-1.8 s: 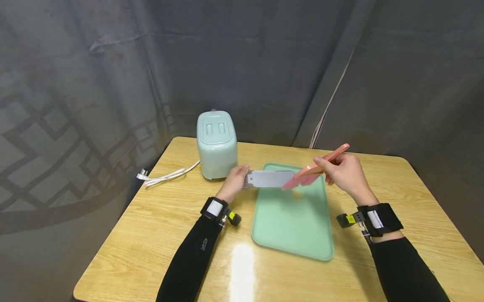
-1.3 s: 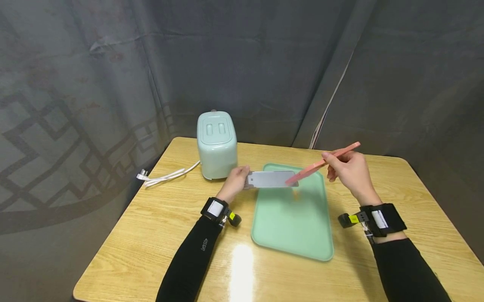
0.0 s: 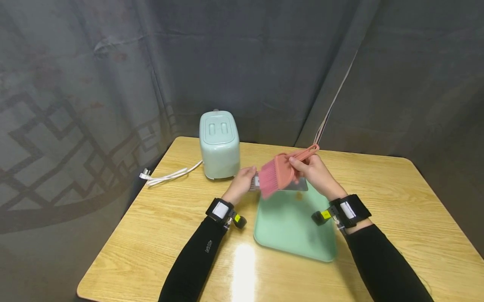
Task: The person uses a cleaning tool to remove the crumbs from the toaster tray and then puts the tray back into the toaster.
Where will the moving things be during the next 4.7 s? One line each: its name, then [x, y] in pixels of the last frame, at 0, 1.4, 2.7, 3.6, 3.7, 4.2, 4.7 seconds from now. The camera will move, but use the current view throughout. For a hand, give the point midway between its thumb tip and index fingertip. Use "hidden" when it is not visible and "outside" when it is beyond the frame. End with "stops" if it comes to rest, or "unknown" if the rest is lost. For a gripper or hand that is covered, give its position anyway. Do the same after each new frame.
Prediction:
gray toaster crumb tray: [256, 182] [275, 182] [274, 180] [267, 182] [262, 182] [260, 182] [271, 181]
pink hand brush: [284, 169] [313, 169] [315, 171] [295, 165] [289, 166] [287, 170] [302, 170]
right hand: [292, 160] [322, 160] [325, 168] [304, 153] [297, 154] [296, 159] [311, 160]

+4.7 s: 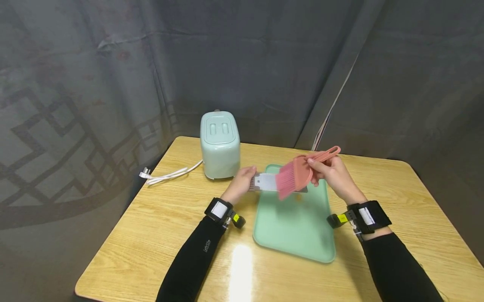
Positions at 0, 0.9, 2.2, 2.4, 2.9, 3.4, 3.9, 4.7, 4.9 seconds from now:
gray toaster crumb tray: [271, 182] [276, 183] [275, 180] [276, 180] [266, 182] [260, 183] [270, 183] stops
pink hand brush: [302, 171] [318, 171] [317, 172] [319, 170] [295, 166] [287, 170] [300, 172] [321, 172] [326, 172]
right hand: [312, 161] [328, 163] [329, 168] [330, 162] [304, 155] [296, 159] [309, 160] [333, 160] [339, 160]

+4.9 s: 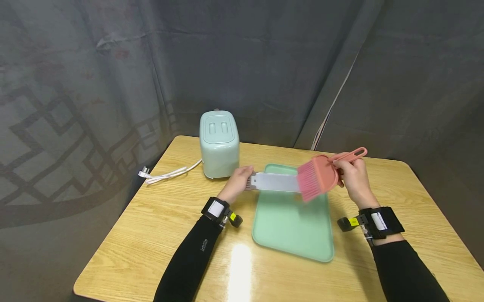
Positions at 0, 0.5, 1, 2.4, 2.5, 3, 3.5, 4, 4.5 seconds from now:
gray toaster crumb tray: [273, 182] [274, 182] [272, 182] [268, 182] [270, 182] [273, 182] [272, 182] [271, 182] [260, 182]
pink hand brush: [325, 172] [331, 171] [303, 167] [298, 171] [301, 172] [314, 172] [324, 173] [324, 168] [288, 167]
right hand: [338, 159] [345, 158] [313, 154] [309, 160] [312, 160] [325, 160] [337, 159] [335, 155] [298, 158]

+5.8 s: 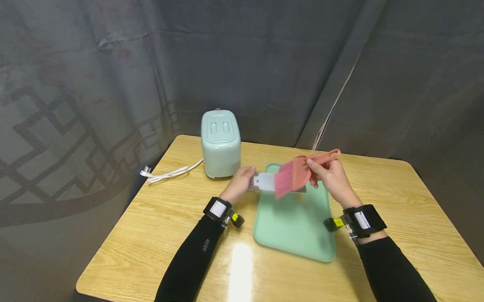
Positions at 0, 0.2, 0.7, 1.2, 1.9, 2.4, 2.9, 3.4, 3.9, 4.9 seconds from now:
gray toaster crumb tray: [270, 181] [274, 181] [274, 182] [272, 181] [273, 180] [274, 181] [261, 181] [260, 183] [270, 181] [273, 181]
pink hand brush: [301, 172] [306, 171] [315, 172] [315, 172] [317, 173] [320, 164] [289, 168] [289, 172] [302, 172] [316, 171]
right hand: [311, 163] [316, 163] [324, 163] [325, 166] [329, 167] [331, 156] [299, 158] [299, 161] [312, 161] [328, 163]

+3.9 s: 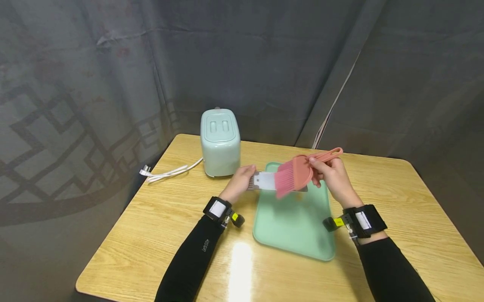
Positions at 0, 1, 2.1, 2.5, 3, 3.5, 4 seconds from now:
pink hand brush: [302, 171] [316, 170] [318, 172] [323, 170] [327, 172] [332, 175] [351, 173]
left hand: [260, 171] [257, 170] [256, 169] [256, 169] [252, 169] [249, 170] [247, 168]
right hand: [312, 161] [328, 163] [330, 167] [336, 163] [340, 163] [346, 166] [366, 169]

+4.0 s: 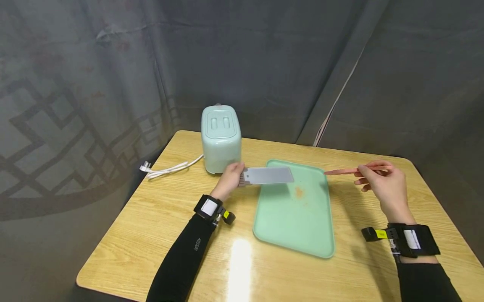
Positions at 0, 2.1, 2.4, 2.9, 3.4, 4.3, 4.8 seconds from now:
gray toaster crumb tray: [267, 175] [267, 176] [269, 173] [272, 166] [270, 163] [252, 181] [240, 191]
pink hand brush: [352, 171] [369, 191] [374, 196] stops
left hand: [248, 166] [248, 167] [250, 165] [257, 170] [263, 175] [250, 202] [238, 214]
right hand: [367, 167] [374, 205] [327, 189] [294, 185] [284, 183] [268, 204] [257, 213]

